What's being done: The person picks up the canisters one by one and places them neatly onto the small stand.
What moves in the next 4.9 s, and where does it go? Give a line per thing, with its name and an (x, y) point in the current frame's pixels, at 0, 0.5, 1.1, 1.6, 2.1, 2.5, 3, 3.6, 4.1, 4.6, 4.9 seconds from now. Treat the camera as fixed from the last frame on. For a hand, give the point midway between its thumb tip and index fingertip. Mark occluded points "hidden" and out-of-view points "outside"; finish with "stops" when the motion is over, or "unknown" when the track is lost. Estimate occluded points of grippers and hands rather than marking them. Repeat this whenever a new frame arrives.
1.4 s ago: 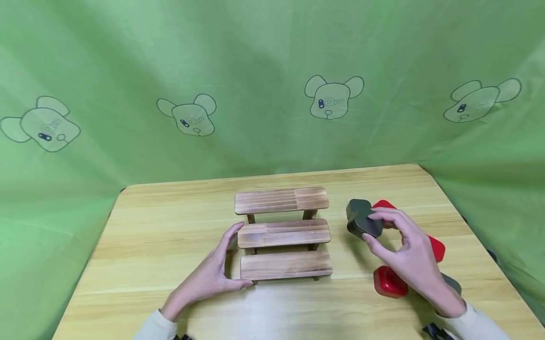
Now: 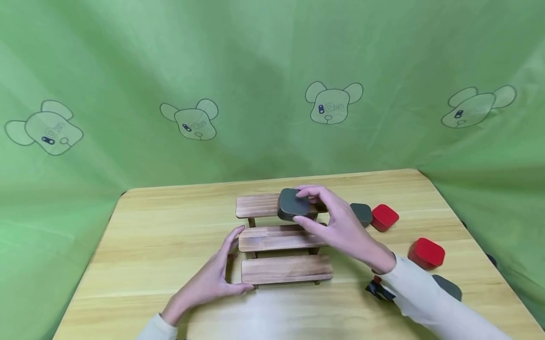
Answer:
dark gray square canister: (293, 205) (280, 205) (269, 201) stops
right hand: (310, 208) (295, 208) (284, 205) (287, 200) (300, 204) (319, 212) (345, 219) (374, 228) (397, 233) (419, 238) (424, 238)

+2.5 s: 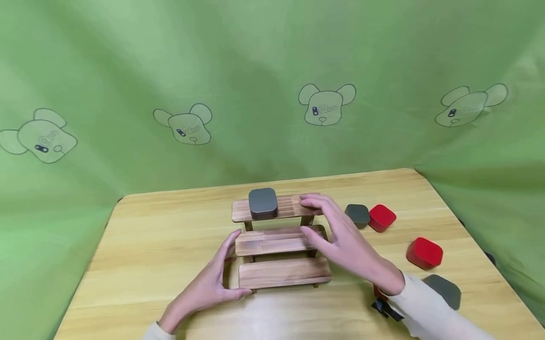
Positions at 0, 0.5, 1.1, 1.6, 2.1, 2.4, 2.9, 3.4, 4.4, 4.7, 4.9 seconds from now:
red square canister: (425, 253) (425, 253) (425, 253) (425, 253) (425, 253) (425, 253) (428, 251) (427, 250) (425, 246) (424, 245) (422, 241)
right hand: (315, 214) (341, 220) (370, 229) (394, 234) (417, 238) (421, 238) (424, 239) (429, 242) (433, 247) (432, 246) (429, 243)

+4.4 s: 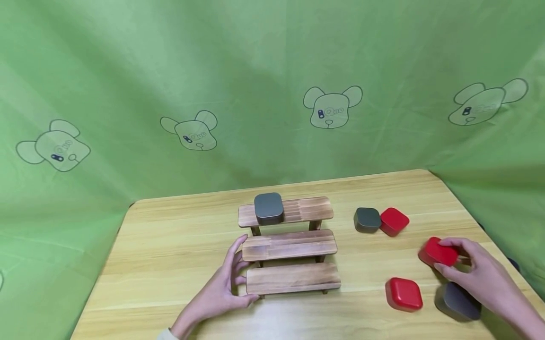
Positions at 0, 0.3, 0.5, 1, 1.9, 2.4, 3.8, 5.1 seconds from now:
red square canister: (439, 253) (438, 252) (435, 247) (427, 236) (395, 226) (368, 218) (327, 205) (310, 202)
right hand: (449, 252) (448, 251) (445, 249) (437, 239) (409, 232) (383, 221) (339, 210) (326, 203)

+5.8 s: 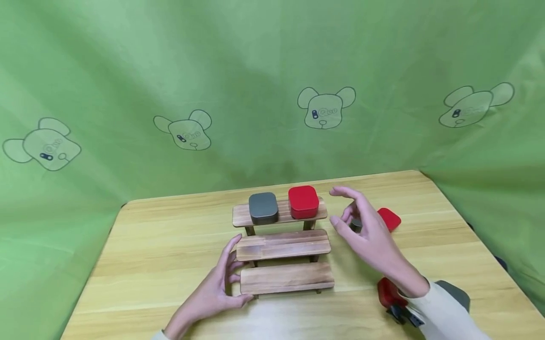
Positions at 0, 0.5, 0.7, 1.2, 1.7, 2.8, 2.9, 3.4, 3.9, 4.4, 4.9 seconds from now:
red square canister: (390, 292) (390, 292) (390, 292) (390, 292) (390, 292) (396, 294) (396, 293) (386, 286) (375, 273) (357, 262) (340, 254)
right hand: (343, 202) (360, 218) (367, 226) (383, 248) (394, 268) (398, 292) (399, 292) (393, 285) (384, 273) (370, 262) (355, 254)

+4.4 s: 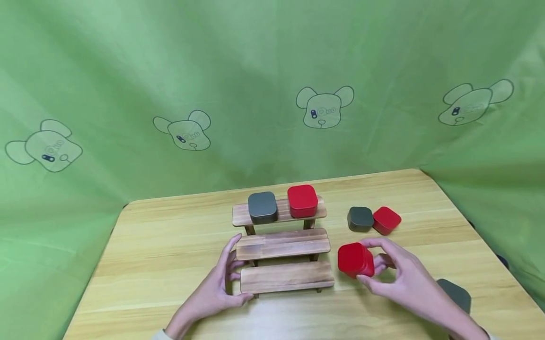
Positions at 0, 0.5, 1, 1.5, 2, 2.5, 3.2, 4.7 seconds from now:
red square canister: (356, 261) (339, 253) (314, 247) (293, 246) (279, 245) (272, 244) stops
right hand: (370, 260) (354, 253) (330, 247) (311, 246) (297, 246) (289, 243) (287, 240) (347, 247)

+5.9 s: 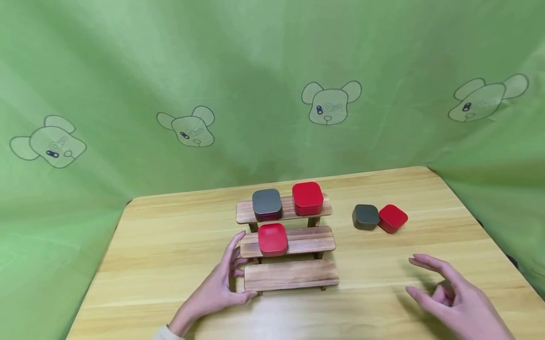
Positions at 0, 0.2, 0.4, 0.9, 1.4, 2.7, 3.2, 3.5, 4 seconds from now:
dark gray square canister: (448, 290) (448, 290) (448, 290) (448, 290) (458, 298) (440, 287) (415, 273) (400, 267) (378, 257)
right hand: (419, 270) (425, 272) (435, 275) (462, 282) (467, 296) (450, 286) (426, 272) (414, 267) (391, 256)

